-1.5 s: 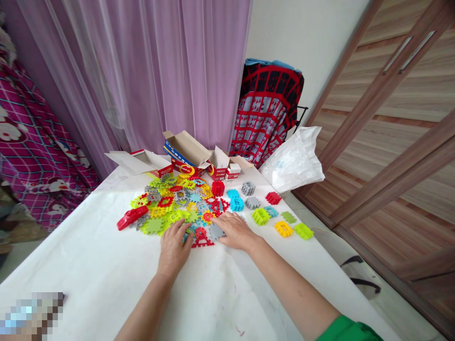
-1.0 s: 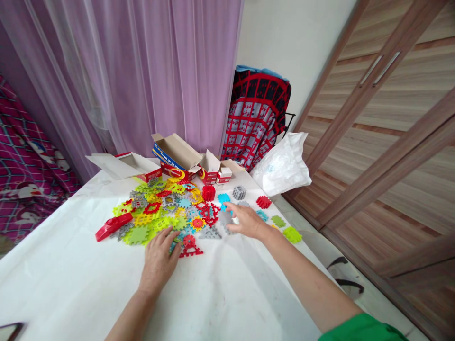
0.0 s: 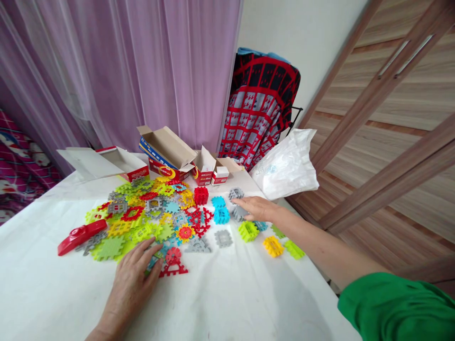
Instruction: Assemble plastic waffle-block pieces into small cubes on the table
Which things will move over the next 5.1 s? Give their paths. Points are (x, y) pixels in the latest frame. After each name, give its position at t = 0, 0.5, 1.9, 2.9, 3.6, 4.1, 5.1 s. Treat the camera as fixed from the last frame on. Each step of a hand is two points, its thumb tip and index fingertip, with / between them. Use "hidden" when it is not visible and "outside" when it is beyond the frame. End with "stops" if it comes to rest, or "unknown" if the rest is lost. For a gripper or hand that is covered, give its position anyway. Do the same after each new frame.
gray triangular waffle piece: (198, 245) (198, 245) (193, 249) (190, 249) hidden hidden hidden
pile of colorful waffle pieces: (149, 218) (149, 218) (149, 218) (149, 218) (142, 226) (143, 228) (143, 231)
left hand: (161, 259)/(162, 247) (161, 260)/(162, 247) (163, 258)/(166, 247) (120, 215)/(126, 207) (123, 196)/(122, 192) (120, 195)/(122, 198) (126, 201)/(128, 201)
right hand: (247, 218)/(231, 202) (247, 218)/(231, 202) (195, 260)/(188, 255) (194, 246)/(190, 244) (152, 182)/(155, 181) (150, 197)/(154, 199) (154, 187)/(158, 187)

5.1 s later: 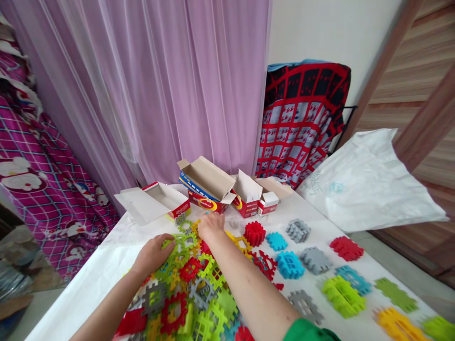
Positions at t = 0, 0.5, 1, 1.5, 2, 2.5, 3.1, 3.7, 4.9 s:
pile of colorful waffle pieces: (196, 284) (195, 301) (193, 329) (206, 326) (204, 334) outside stops
left hand: (174, 243)/(175, 241) (183, 251)/(183, 244) (152, 267)/(153, 256) (159, 287)/(150, 269) outside/(185, 328) outside outside outside outside
right hand: (199, 224)/(202, 222) (196, 233)/(200, 233) (207, 269)/(206, 264) outside outside outside outside outside outside

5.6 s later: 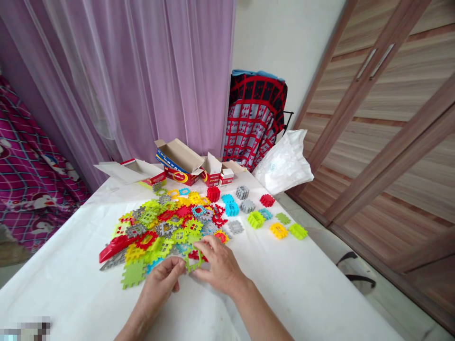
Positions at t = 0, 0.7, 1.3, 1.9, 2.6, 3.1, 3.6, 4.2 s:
gray triangular waffle piece: hidden (247, 256) (259, 253) (265, 248) hidden hidden hidden hidden
green open square waffle frame: (193, 258) (237, 249) (248, 246) (255, 239) (302, 227) (301, 226) (261, 235) (261, 235)
right hand: (195, 271)/(192, 247) (241, 261)/(237, 239) (250, 255)/(257, 245) (258, 247)/(262, 237) (305, 234)/(307, 226) (304, 234)/(304, 226) (263, 243)/(267, 235) (264, 243)/(267, 235)

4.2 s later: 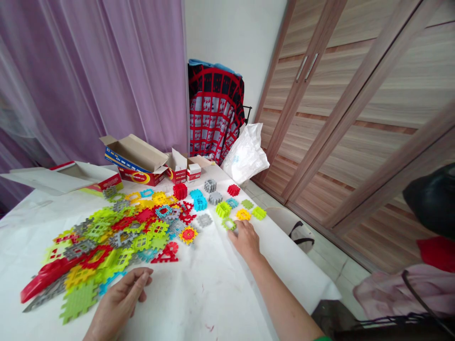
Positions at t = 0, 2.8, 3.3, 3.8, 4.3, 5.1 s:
stack of lime waffle pieces: (259, 213) (256, 206) (227, 205) stops
right hand: (232, 230)/(234, 223) (255, 214)/(264, 203) (226, 211)/(234, 199) stops

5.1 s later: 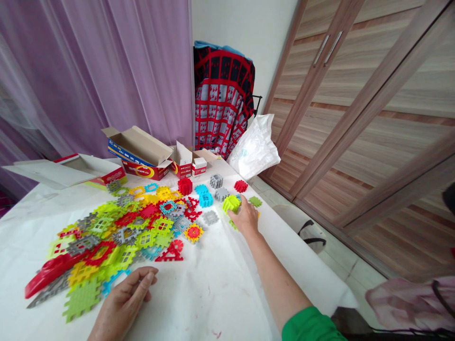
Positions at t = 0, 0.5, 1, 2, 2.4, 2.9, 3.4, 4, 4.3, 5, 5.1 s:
right hand: (230, 211)/(240, 196) (247, 211)/(243, 202) (246, 210)/(242, 204) (239, 214)/(233, 216) (239, 216)/(232, 217) (241, 217)/(233, 219) (240, 219)/(233, 220) (238, 219)/(231, 220) (245, 215)/(237, 216) (240, 233)/(242, 225) (242, 232)/(243, 223)

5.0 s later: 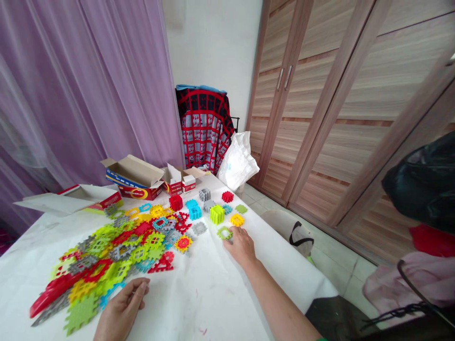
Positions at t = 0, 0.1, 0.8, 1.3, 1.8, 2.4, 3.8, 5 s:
green open square waffle frame: (225, 233) (225, 232) (251, 217) stops
solid green square waffle piece: (82, 313) (82, 313) (82, 313) (82, 313) (82, 313) (81, 315) (193, 245) (243, 207)
left hand: (151, 285)/(148, 285) (151, 285)/(149, 285) (153, 286)/(148, 285) (148, 283)/(151, 286) (139, 298)/(146, 296) (75, 327)/(59, 326) (192, 249)/(189, 256) (195, 252)/(194, 255)
right hand: (227, 240)/(228, 232) (228, 239)/(229, 231) (253, 223)/(255, 215) (258, 221)/(259, 216) (254, 223)/(255, 219) (259, 221)/(260, 219) (197, 257)/(195, 241) (243, 211)/(244, 202)

